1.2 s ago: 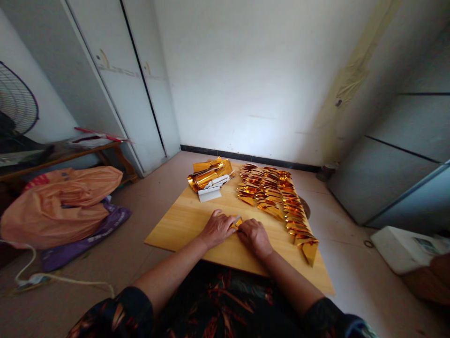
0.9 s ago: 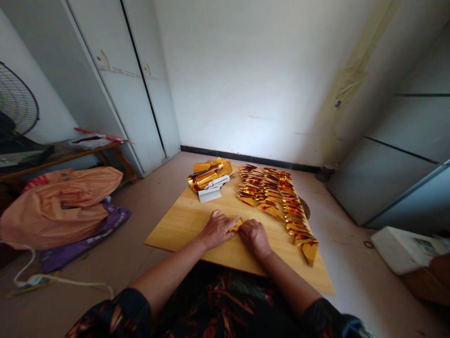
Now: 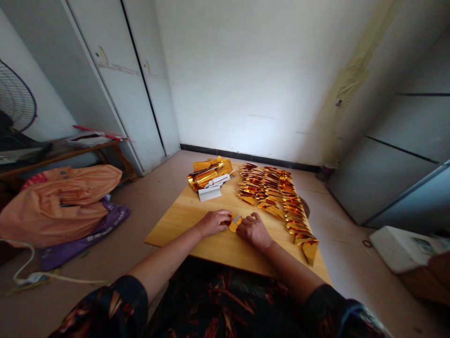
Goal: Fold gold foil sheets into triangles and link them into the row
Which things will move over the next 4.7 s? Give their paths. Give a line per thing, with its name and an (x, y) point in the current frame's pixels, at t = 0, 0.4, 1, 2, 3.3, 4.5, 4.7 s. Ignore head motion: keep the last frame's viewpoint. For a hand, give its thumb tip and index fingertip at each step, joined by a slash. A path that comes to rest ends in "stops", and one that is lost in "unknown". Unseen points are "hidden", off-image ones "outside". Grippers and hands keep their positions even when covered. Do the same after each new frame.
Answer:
left hand: (227, 226)/(232, 223) (230, 225)/(232, 226) (233, 227)/(232, 228) (230, 224)/(234, 228) (229, 219)/(237, 209) (234, 221)/(238, 223) (236, 222)/(240, 222)
right hand: (238, 228)/(240, 232) (236, 230)/(237, 233) (237, 229)/(240, 233) (246, 228)/(243, 230) (246, 222)/(246, 223) (249, 223)/(248, 225) (250, 224)/(248, 226)

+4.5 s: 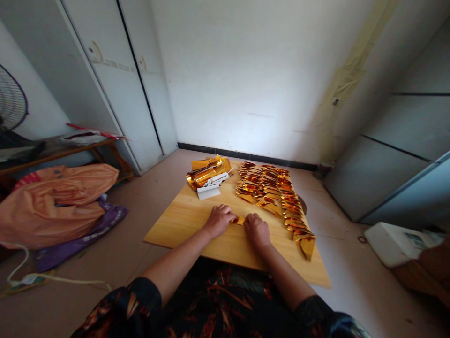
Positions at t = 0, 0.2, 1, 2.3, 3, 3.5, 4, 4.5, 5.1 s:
left hand: (233, 219)/(237, 220) (235, 220)/(239, 219) (229, 218)/(238, 217) (228, 219)/(237, 218) (227, 220)/(235, 219) (224, 221)/(228, 221) (224, 221)/(225, 222) (225, 221)/(231, 220) (229, 222)/(232, 219)
right hand: (247, 220)/(247, 222) (249, 221)/(247, 223) (244, 220)/(240, 221) (241, 224)/(240, 218) (252, 219)/(248, 216) (239, 216)/(235, 216) (230, 220)/(236, 214) (236, 217)/(237, 215) (240, 224)/(235, 220)

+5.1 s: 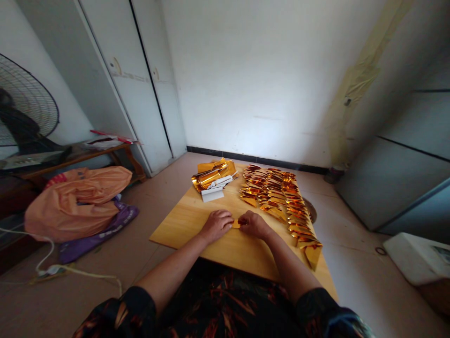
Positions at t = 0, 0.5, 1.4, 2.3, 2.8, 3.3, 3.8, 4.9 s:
left hand: (232, 225)/(235, 222) (233, 225)/(235, 223) (228, 222)/(234, 221) (228, 224)/(236, 219) (234, 219)/(233, 222) (234, 219)/(232, 222) (234, 219)/(233, 222) (238, 218)/(238, 218)

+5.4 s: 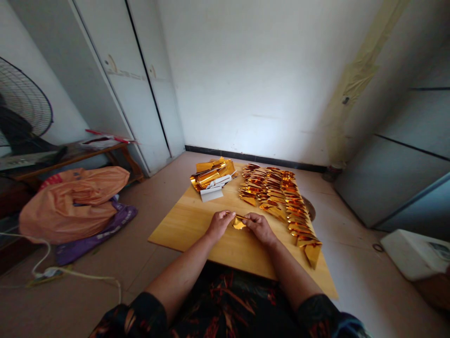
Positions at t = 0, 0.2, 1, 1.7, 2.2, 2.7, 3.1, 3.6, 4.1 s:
left hand: (235, 213)/(234, 219) (237, 213)/(236, 219) (238, 213)/(236, 224) (243, 220)/(244, 220) (244, 216)/(242, 220) (244, 213)/(240, 219) stops
right hand: (243, 220)/(244, 225) (244, 220)/(246, 224) (243, 222)/(245, 226) (249, 218)/(248, 218) (244, 216)/(247, 216) (244, 222)/(249, 226) (248, 218)/(249, 224) (245, 217)/(247, 215) (239, 223)/(240, 224)

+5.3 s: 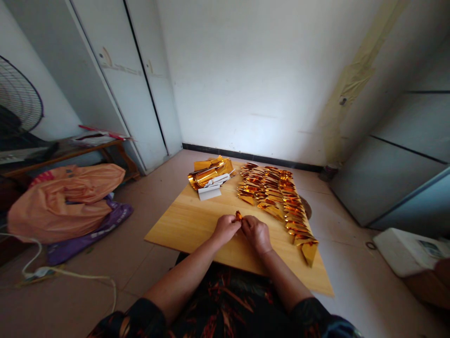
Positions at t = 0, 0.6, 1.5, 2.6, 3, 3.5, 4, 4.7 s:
right hand: (245, 220)/(242, 224) (245, 218)/(241, 221) (244, 222)/(243, 217) (248, 219)/(245, 223) (245, 219)/(245, 216) stops

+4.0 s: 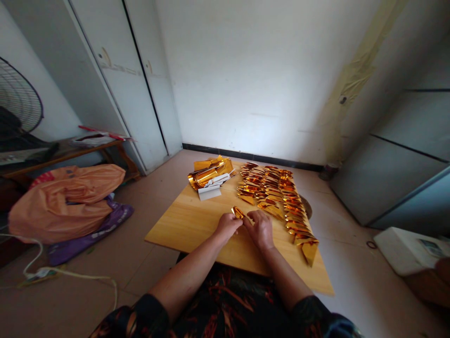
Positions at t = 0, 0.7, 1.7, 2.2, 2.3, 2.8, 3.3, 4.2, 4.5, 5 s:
gold foil sheet: (240, 215) (239, 213) (239, 214) (240, 212) (240, 212) (242, 209) (246, 212) (249, 215) stops
left hand: (242, 222)/(240, 226) (241, 220)/(240, 223) (240, 222)/(239, 226) (240, 220)/(240, 224) (240, 220)/(240, 224) (239, 215)/(239, 219) (241, 217)/(241, 218) (242, 216)/(244, 214) (242, 211)/(244, 213) (239, 215)/(243, 215)

